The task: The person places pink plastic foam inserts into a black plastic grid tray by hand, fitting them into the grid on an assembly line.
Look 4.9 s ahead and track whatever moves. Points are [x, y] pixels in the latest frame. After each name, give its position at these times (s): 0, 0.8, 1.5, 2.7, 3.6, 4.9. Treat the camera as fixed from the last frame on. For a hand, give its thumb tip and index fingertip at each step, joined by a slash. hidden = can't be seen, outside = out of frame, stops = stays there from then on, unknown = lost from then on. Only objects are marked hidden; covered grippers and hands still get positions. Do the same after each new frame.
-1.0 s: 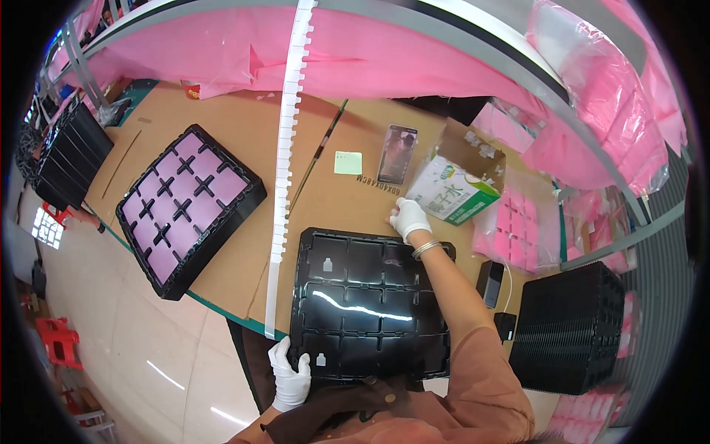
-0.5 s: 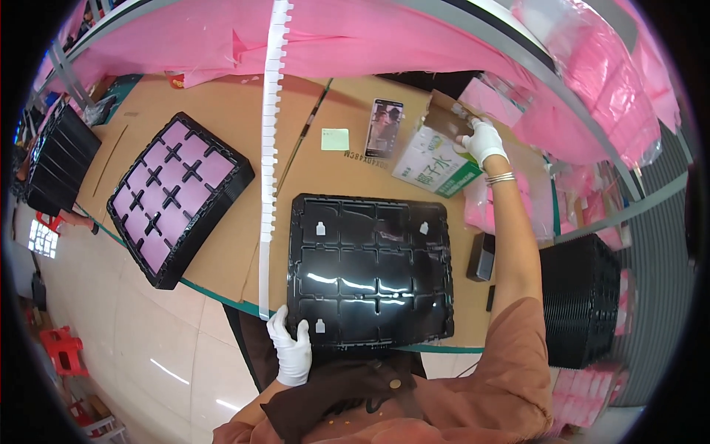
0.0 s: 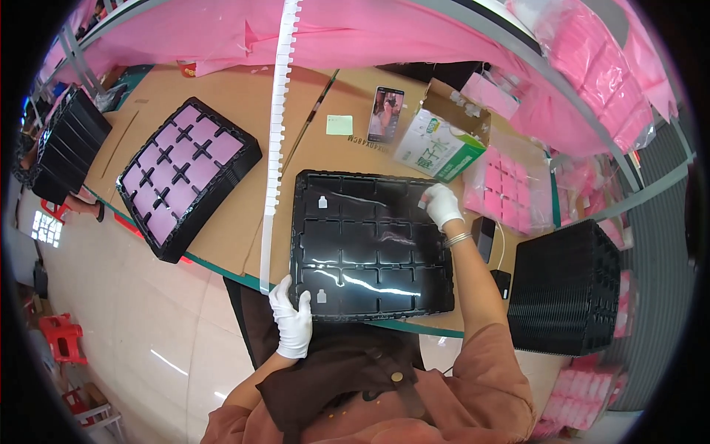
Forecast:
pink foam grid sheet: [505, 190] [505, 190] [505, 190] [505, 190] [505, 190] [518, 183]
small white sticker: [322, 296] [322, 296] [322, 296] [317, 302] [459, 123] hidden
left hand: [305, 296]/[286, 279] [306, 295]/[288, 279] [309, 295]/[292, 278] [309, 293]/[292, 277] [281, 291]/[261, 276] [509, 212]/[500, 177]
right hand: [428, 203]/[428, 200] [416, 197]/[414, 196] [333, 197]/[331, 196] [332, 293]/[331, 289] [472, 119]/[470, 117] [541, 182]/[541, 182]

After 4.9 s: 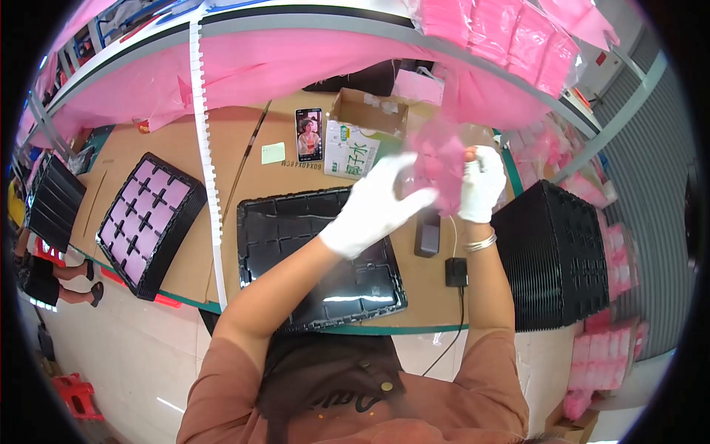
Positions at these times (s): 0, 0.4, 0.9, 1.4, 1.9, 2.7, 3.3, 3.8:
pink foam grid sheet: [439, 164] [354, 216] [315, 270] [326, 258] [319, 257] stops
left hand: [421, 195]/[407, 162] [275, 206]/[280, 214] [239, 267]/[241, 269] [277, 262]/[270, 246] [275, 263]/[262, 240] [269, 235]/[258, 225] [259, 235]/[241, 218] [271, 245]/[256, 227]
right hand: [466, 157]/[466, 157] [440, 209]/[420, 201] [376, 219]/[372, 210] [370, 214]/[380, 201] [368, 216]/[384, 199] [367, 217]/[380, 199] [369, 216]/[379, 198] [371, 206]/[374, 198]

